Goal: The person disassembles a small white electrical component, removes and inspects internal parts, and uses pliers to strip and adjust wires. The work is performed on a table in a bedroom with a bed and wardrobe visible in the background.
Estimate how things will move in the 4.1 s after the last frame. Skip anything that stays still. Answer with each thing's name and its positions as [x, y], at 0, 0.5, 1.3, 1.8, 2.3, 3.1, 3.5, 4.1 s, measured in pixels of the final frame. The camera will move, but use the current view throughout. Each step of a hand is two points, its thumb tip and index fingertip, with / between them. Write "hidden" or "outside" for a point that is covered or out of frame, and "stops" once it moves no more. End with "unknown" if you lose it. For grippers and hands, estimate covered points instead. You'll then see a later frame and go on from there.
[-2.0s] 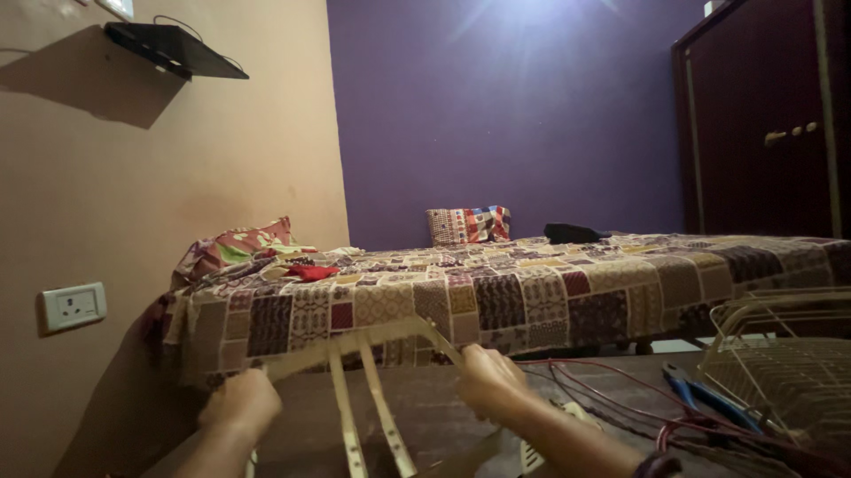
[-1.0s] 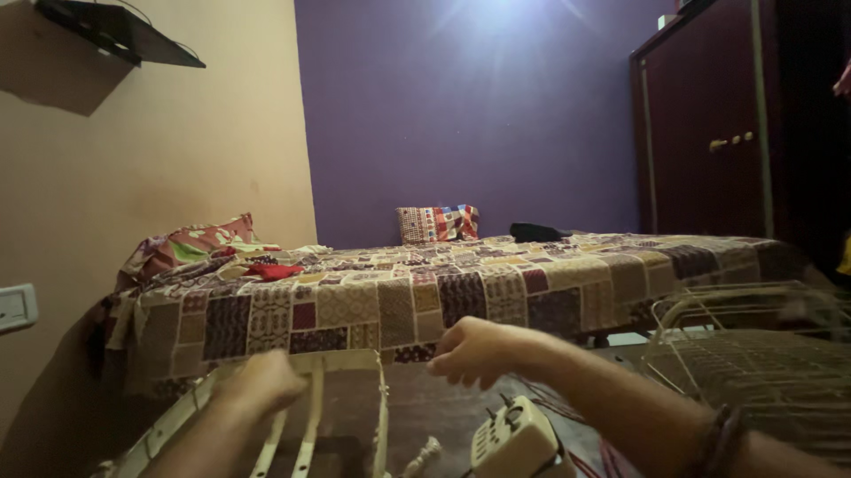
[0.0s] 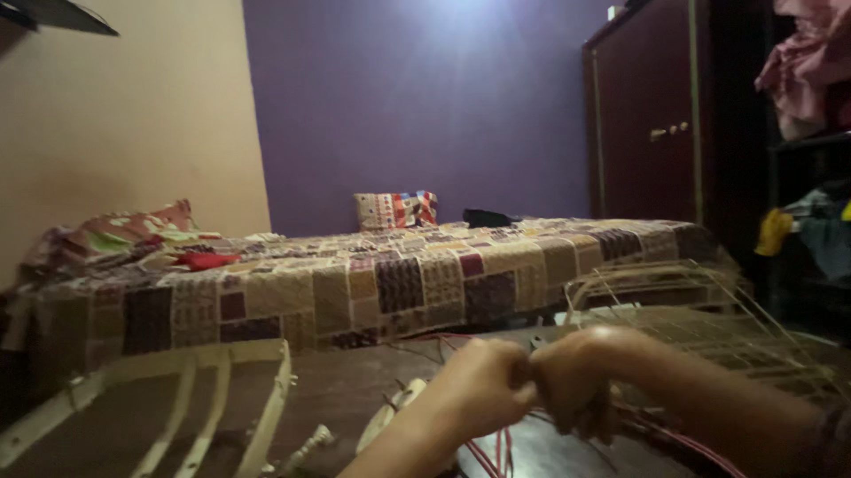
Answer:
small cream vented fan motor: [396, 418] [396, 418] [396, 418] [396, 418] [392, 422] [398, 404] [383, 394] [365, 387]
red electrical wires: [512, 418] [545, 392] [502, 391] [515, 370] [490, 398] stops
left hand: [531, 394]/[523, 388] [531, 398]/[520, 395] [398, 314]/[389, 319] [382, 314]/[377, 336] [385, 344]/[383, 347] [406, 433]/[397, 385] [381, 401]/[380, 377] [367, 373]/[383, 371]
right hand: [570, 437]/[576, 431] [591, 464]/[588, 448] [501, 376]/[489, 363] [431, 399]/[443, 388] [435, 434]/[417, 389] [435, 437]/[416, 406] [411, 396]/[404, 368] [414, 372]/[424, 378]

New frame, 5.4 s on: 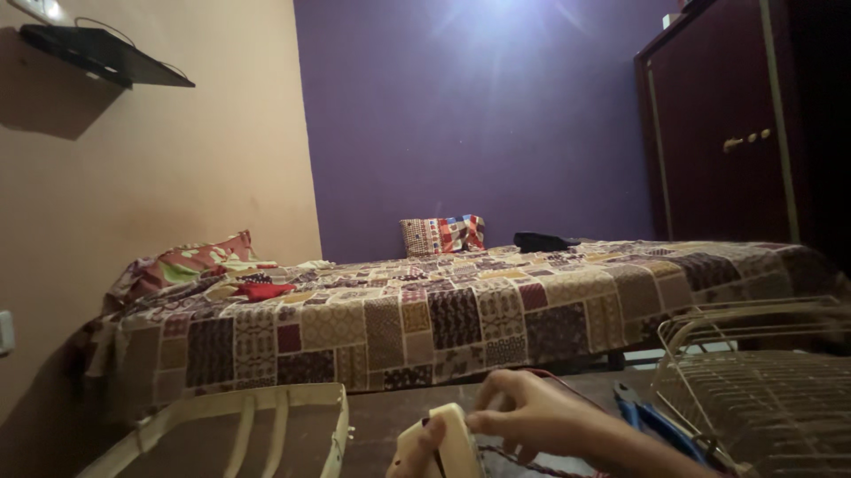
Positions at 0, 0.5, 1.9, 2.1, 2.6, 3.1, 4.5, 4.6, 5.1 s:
small cream vented fan motor: [441, 447] [450, 459] [442, 458] [442, 458] [449, 461] [443, 458] [435, 469] [437, 471] [447, 474]
left hand: [439, 419]/[464, 426] [425, 418]/[454, 425] [416, 424]/[430, 420] [412, 425]/[428, 422] [406, 424]/[428, 425] [403, 422]/[432, 430] [392, 410]/[444, 430] [394, 413]/[446, 428] [405, 413]/[456, 431]
right hand: [473, 422]/[487, 418] [457, 462]/[465, 407] outside/[456, 386] outside/[449, 372] outside/[447, 402] [483, 461]/[486, 459] [479, 472]/[475, 461] [481, 473]/[483, 467] [487, 477]/[496, 469]

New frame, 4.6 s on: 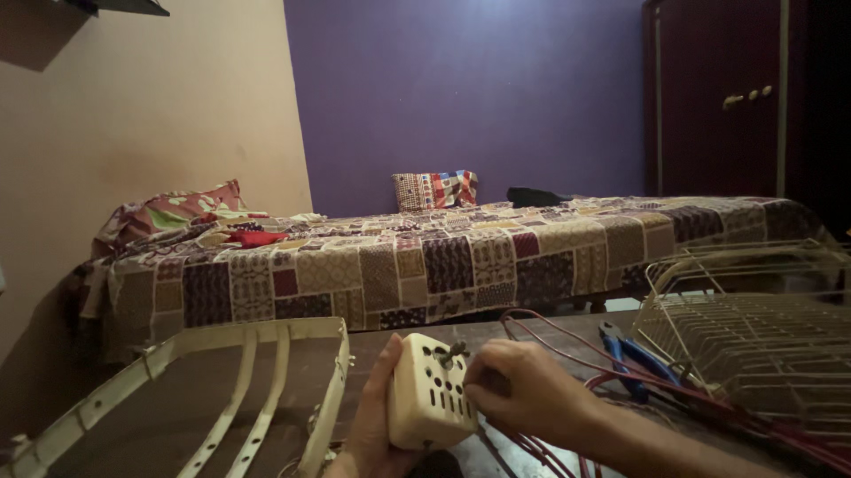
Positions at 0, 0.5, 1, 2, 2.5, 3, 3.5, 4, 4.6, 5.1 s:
small cream vented fan motor: [432, 392] [442, 394] [443, 396] [473, 387] [500, 387] [481, 373] [472, 385] [467, 385] [454, 392] [450, 396]
left hand: [392, 341]/[441, 356] [402, 340]/[450, 358] [410, 342]/[452, 364] [440, 327]/[467, 367] [463, 326]/[477, 367] [430, 331]/[446, 360] [424, 333]/[476, 350] [419, 336]/[457, 356] [415, 341]/[439, 376] [413, 340]/[432, 370]
right hand: [473, 392]/[475, 388] [478, 397]/[486, 391] [476, 392]/[485, 400] [494, 414]/[482, 404] [509, 391]/[480, 405] [490, 329]/[468, 368] [486, 339]/[445, 386] [484, 324]/[482, 334] [437, 384]/[453, 374] [445, 388]/[441, 373]

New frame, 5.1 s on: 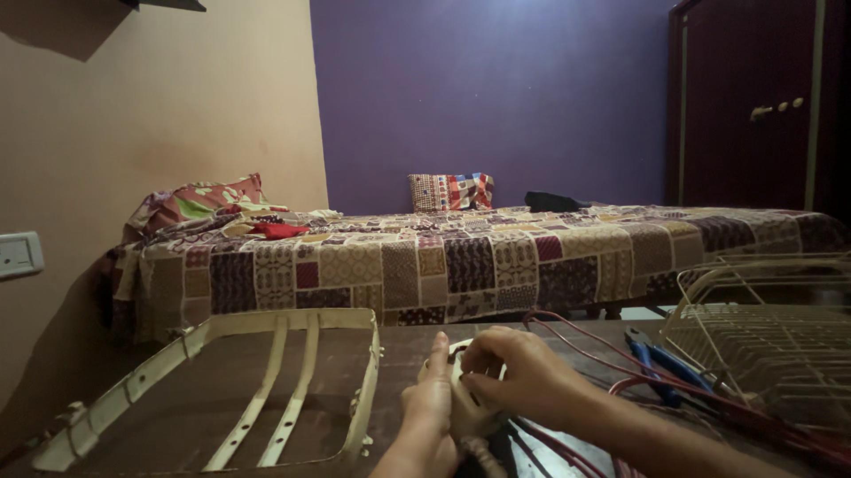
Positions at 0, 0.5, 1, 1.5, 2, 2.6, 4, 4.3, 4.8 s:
left hand: [439, 336]/[454, 367] [436, 337]/[451, 369] [448, 345]/[453, 373] [449, 345]/[456, 369] [449, 347]/[456, 369] stops
right hand: [473, 384]/[469, 369] [477, 381]/[477, 372] [485, 363]/[477, 359] [509, 313]/[501, 312] [467, 366]/[481, 362] [473, 378]/[469, 364] [474, 324]/[478, 368] [492, 298]/[470, 344] [491, 291]/[469, 336]

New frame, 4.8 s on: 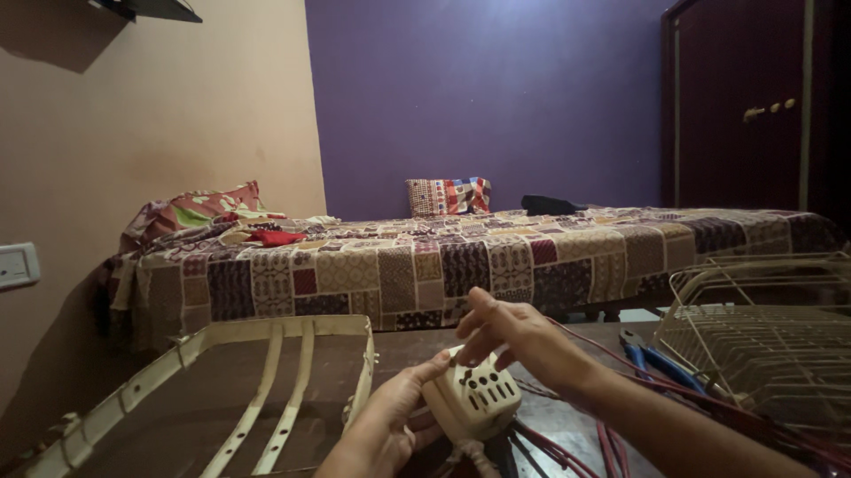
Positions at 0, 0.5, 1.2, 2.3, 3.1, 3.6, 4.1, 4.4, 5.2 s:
left hand: [445, 357]/[448, 371] [445, 354]/[451, 368] [443, 357]/[449, 374] [443, 356]/[446, 371] [442, 359]/[446, 377] [445, 356]/[448, 371] [441, 355]/[445, 371] [443, 356]/[446, 376] [426, 365]/[431, 389]
right hand: [484, 296]/[464, 341] [471, 312]/[468, 349] [485, 300]/[466, 351] [469, 374]/[462, 367] [466, 375]/[473, 369] [474, 381]/[466, 369] [468, 375]/[464, 380] [458, 369]/[485, 367] [531, 406]/[530, 405]

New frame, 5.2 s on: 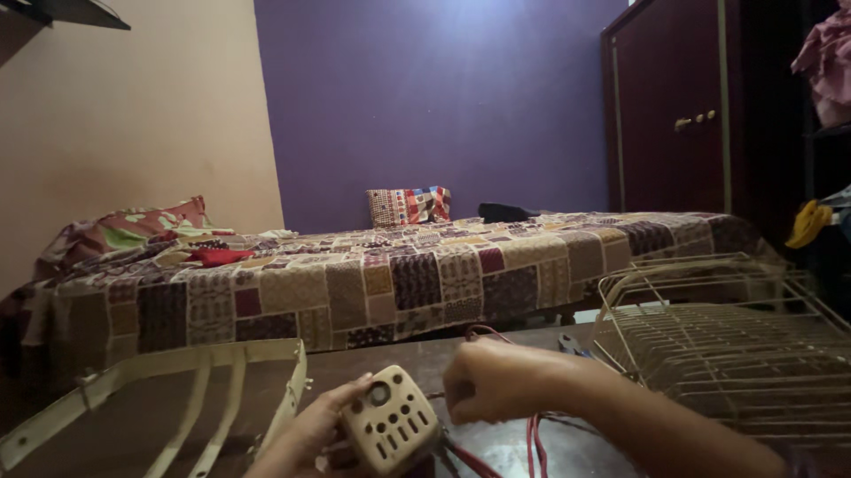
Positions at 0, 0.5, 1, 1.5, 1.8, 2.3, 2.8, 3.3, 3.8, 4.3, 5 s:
small cream vented fan motor: [391, 421] [403, 413] [287, 410] [287, 410] [287, 410] [287, 410] [287, 410] [287, 410] [377, 393] [387, 391] [412, 373]
left hand: [366, 381]/[374, 405] [389, 362]/[384, 387] [529, 310]/[525, 306] [604, 347]/[597, 331] [593, 358]/[594, 345] [582, 359]/[569, 338] [511, 303]/[530, 306] [405, 294]/[391, 295] [351, 334]/[336, 357] [335, 354]/[384, 378] [383, 355]/[399, 362]
right hand: [461, 419]/[461, 417] [503, 399]/[503, 397] [545, 317]/[535, 315] [613, 331]/[607, 321] [609, 355]/[605, 343] [623, 366]/[623, 341] [579, 290]/[579, 291] [453, 320]/[442, 314] [377, 397]/[396, 385] [383, 379]/[400, 372] [415, 375]/[424, 341]

